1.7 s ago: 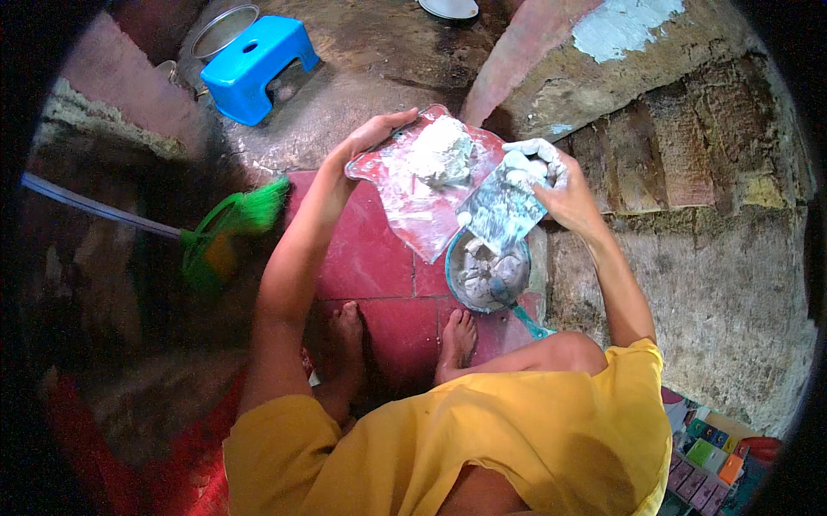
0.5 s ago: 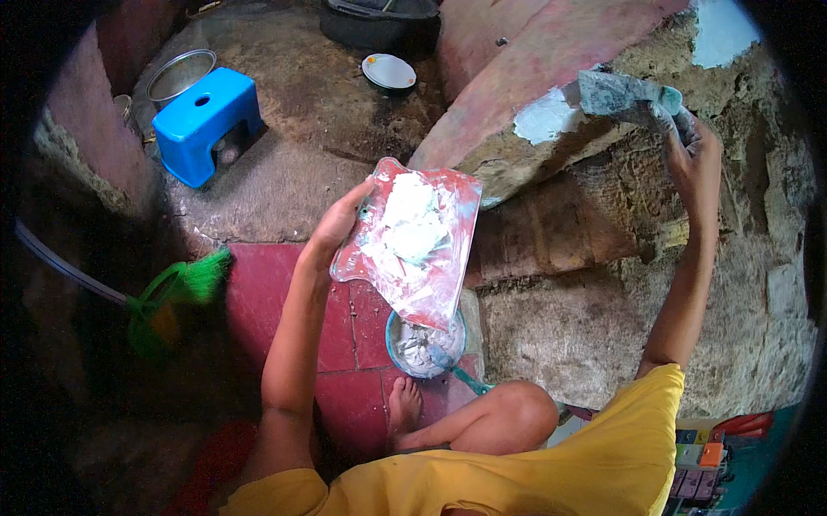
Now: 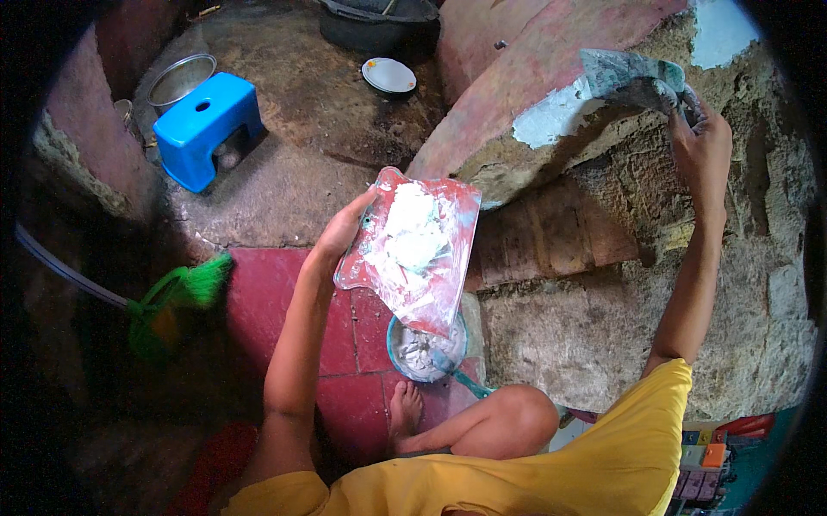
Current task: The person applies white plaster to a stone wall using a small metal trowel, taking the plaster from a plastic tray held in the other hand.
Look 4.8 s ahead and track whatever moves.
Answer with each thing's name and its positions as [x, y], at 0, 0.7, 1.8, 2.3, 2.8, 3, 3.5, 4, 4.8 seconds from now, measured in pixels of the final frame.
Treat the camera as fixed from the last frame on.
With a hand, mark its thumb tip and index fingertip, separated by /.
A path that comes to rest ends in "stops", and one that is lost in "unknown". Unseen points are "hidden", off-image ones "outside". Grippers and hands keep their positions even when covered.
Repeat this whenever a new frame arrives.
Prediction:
red plastic tray with plaster: [413, 245] [414, 249] [418, 247] [414, 248] [420, 250] [417, 253] [400, 234] [364, 256] [365, 260]
small metal trowel: [628, 74] [621, 92] [624, 80] [644, 82] [548, 200] [511, 206] [666, 196] [586, 122] [564, 114]
left hand: [373, 188]/[395, 198] [377, 188]/[398, 198] [383, 191]/[404, 201] [379, 190]/[400, 201] [377, 185]/[399, 193] [373, 185]/[395, 185] [340, 178]/[358, 175] [314, 208]/[325, 201] unknown
right hand: [674, 108]/[682, 92] [673, 118]/[677, 99] [671, 104]/[677, 86] [688, 106]/[696, 89] [591, 203]/[593, 195] [543, 211]/[541, 208] [651, 231]/[663, 217] [547, 150]/[571, 129] [528, 136]/[547, 113]

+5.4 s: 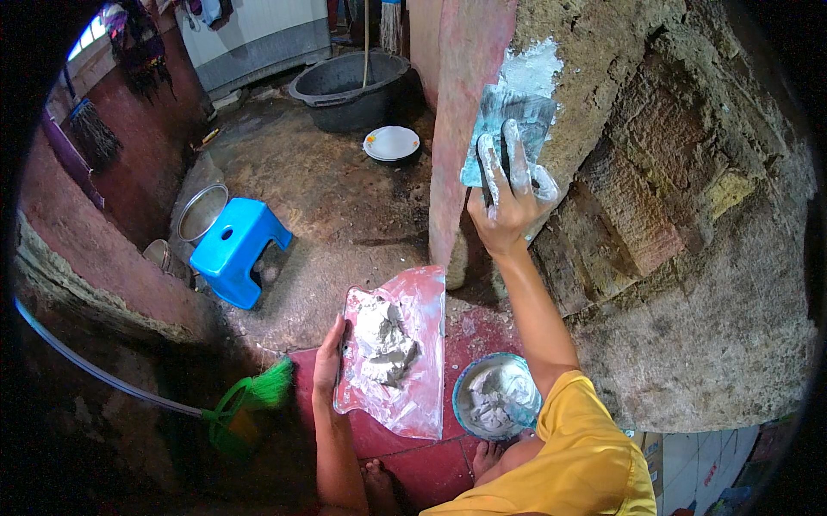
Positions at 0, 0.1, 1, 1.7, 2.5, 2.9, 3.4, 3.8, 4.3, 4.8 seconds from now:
red plastic tray with plaster: [394, 351] [395, 350] [397, 352] [398, 354] [399, 354] [398, 354] [401, 351] [400, 350] [398, 340] [378, 332]
small metal trowel: [509, 135] [509, 142] [504, 154] [524, 142] [529, 135] [513, 164] [497, 135] [486, 170] [487, 277] [494, 327]
left hand: [339, 321]/[356, 312] [338, 319]/[357, 312] [340, 322]/[357, 314] [342, 325]/[358, 318] [345, 324]/[362, 318] [345, 321]/[362, 317] [347, 319]/[364, 315] [348, 319]/[364, 314] [343, 316]/[357, 306] [318, 293]/[338, 285]
right hand: [483, 184]/[487, 152] [483, 190]/[486, 160] [483, 202]/[483, 173] [497, 187]/[501, 161] [503, 186]/[507, 154] [499, 205]/[498, 182] [489, 187]/[479, 157] [468, 225]/[469, 193] [494, 318]/[493, 296] [517, 347]/[512, 333]

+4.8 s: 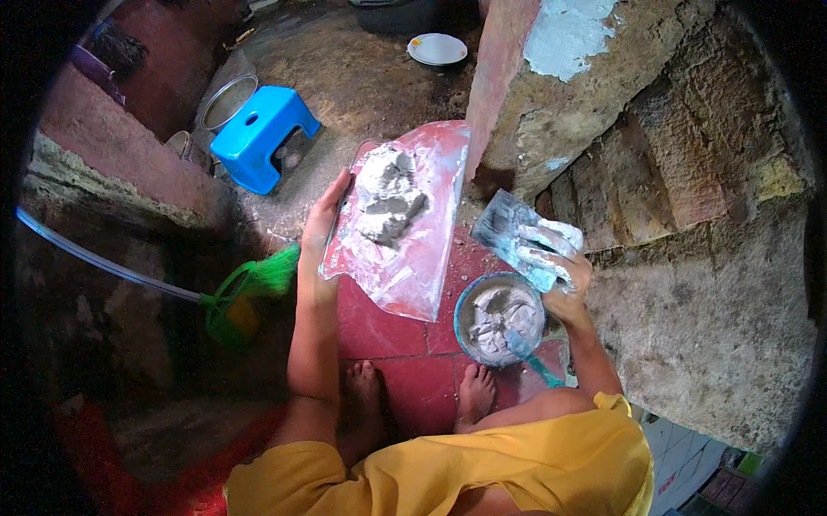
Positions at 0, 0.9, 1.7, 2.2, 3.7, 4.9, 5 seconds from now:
red plastic tray with plaster: [398, 219] [387, 214] [387, 221] [390, 223] [396, 247] [403, 262] [402, 257]
small metal trowel: [519, 237] [579, 78] [542, 106] [552, 85] [513, 201] [475, 242] [487, 227]
left hand: [341, 170]/[365, 165] [326, 187]/[350, 180] [328, 197]/[351, 187] [330, 195]/[353, 190] [379, 185]/[395, 192] [404, 201]/[413, 219] [395, 197]/[407, 214]
right hand: [539, 265]/[537, 249] [552, 120]/[558, 90] [519, 144]/[520, 122] [529, 122]/[527, 99] [532, 191]/[532, 159] [505, 250]/[478, 228] [513, 237]/[494, 211]

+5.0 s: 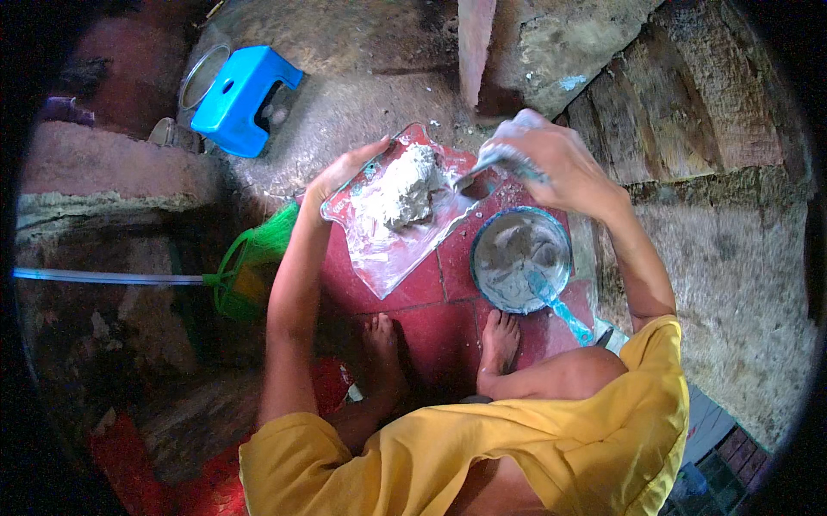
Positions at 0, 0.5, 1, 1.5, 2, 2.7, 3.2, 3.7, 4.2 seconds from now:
red plastic tray with plaster: [403, 205] [406, 200] [407, 212] [407, 201] [408, 195] [400, 183] [385, 172] [389, 185] [381, 205]
small metal trowel: [494, 164] [514, 155] [490, 148] [474, 167] [459, 183] [475, 144] [498, 172] [488, 158] [513, 134]
left hand: [386, 140]/[404, 156] [376, 139]/[393, 149] [391, 146]/[399, 156] [375, 143]/[391, 155] [378, 139]/[400, 152] [344, 140]/[376, 135] [317, 142]/[351, 127] [319, 138]/[350, 132] [340, 145]/[356, 145]
right hand: [526, 173]/[499, 144] [522, 144]/[515, 120] [498, 137]/[492, 110] [483, 162]/[474, 132] [495, 196]/[450, 180] [511, 183]/[483, 162] [513, 215]/[494, 192] [518, 138]/[507, 119] [531, 121]/[532, 95]

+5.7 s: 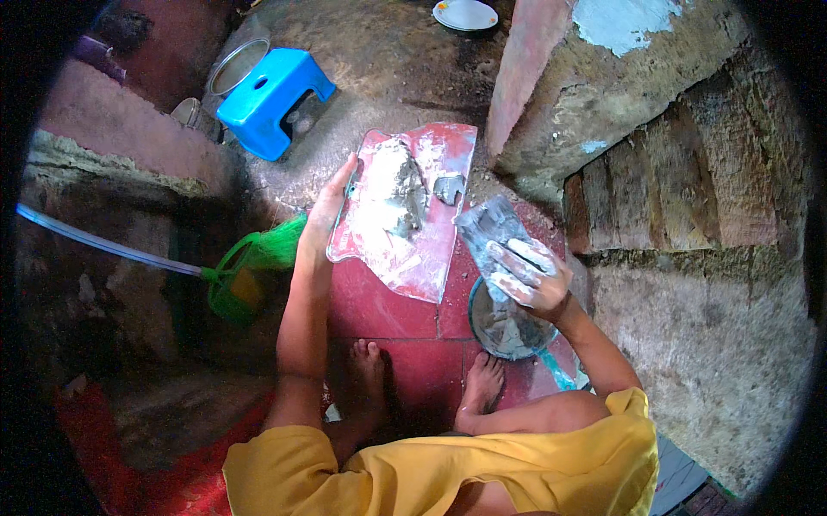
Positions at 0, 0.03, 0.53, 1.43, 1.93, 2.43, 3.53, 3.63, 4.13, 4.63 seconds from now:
red plastic tray with plaster: [406, 206] [406, 206] [410, 227] [406, 221] [409, 220] [389, 235] [404, 223] [405, 207] [450, 178] [447, 187]
small metal trowel: [499, 243] [506, 246] [532, 201] [478, 236] [487, 212] [518, 198] [492, 240] [527, 212] [671, 111] [588, 249]
left hand: [355, 159]/[385, 161] [355, 158]/[384, 160] [366, 164]/[390, 172] [380, 168]/[401, 180] [372, 161]/[399, 166] [370, 172]/[385, 175] [370, 171]/[389, 178] [355, 164]/[383, 165] [344, 127]/[379, 114] [359, 116]/[397, 113]
right hand: [511, 283]/[504, 275] [516, 281]/[511, 272] [549, 195]/[547, 176] [501, 215]/[494, 194] [506, 253]/[488, 238] [547, 193]/[551, 155] [517, 231]/[504, 200] [555, 217]/[541, 184] [686, 184]/[700, 155] [597, 299]/[588, 279]

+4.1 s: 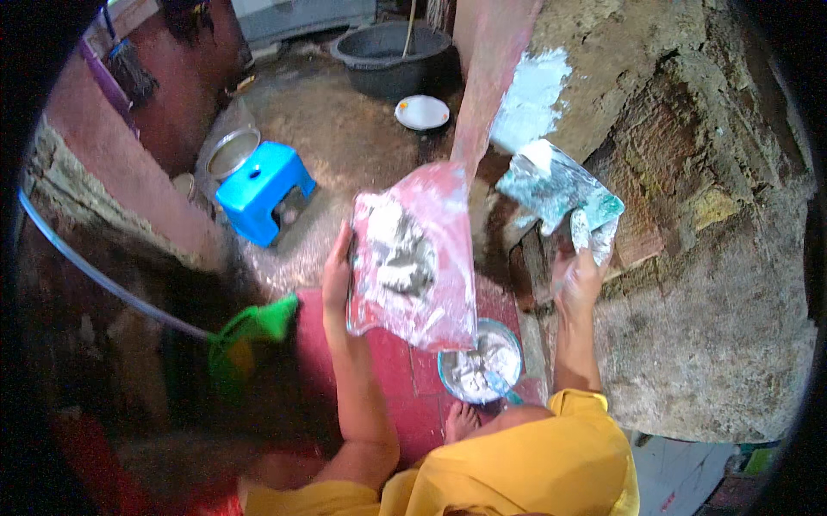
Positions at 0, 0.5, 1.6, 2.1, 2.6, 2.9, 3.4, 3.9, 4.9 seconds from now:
red plastic tray with plaster: [413, 261] [412, 266] [403, 306] [408, 297] [409, 297] [408, 297] [403, 258] [405, 196] [437, 240]
small metal trowel: [558, 188] [509, 294] [461, 299] [467, 306] [458, 316] [457, 317] [552, 212] [676, 111] [635, 137]
left hand: [341, 227]/[363, 217] [351, 220]/[377, 218] [393, 256]/[407, 264] [384, 253]/[399, 260] [386, 250]/[400, 257] [384, 252]/[398, 259] [351, 227]/[377, 225] [324, 168]/[351, 163] [381, 198]/[409, 197]
right hand: [573, 235]/[585, 211] [525, 327]/[512, 311] [470, 290]/[467, 275] [491, 320]/[475, 302] [492, 333]/[468, 317] [482, 331]/[459, 310] [582, 228]/[579, 204] [646, 156]/[681, 151] [672, 157]/[670, 137]

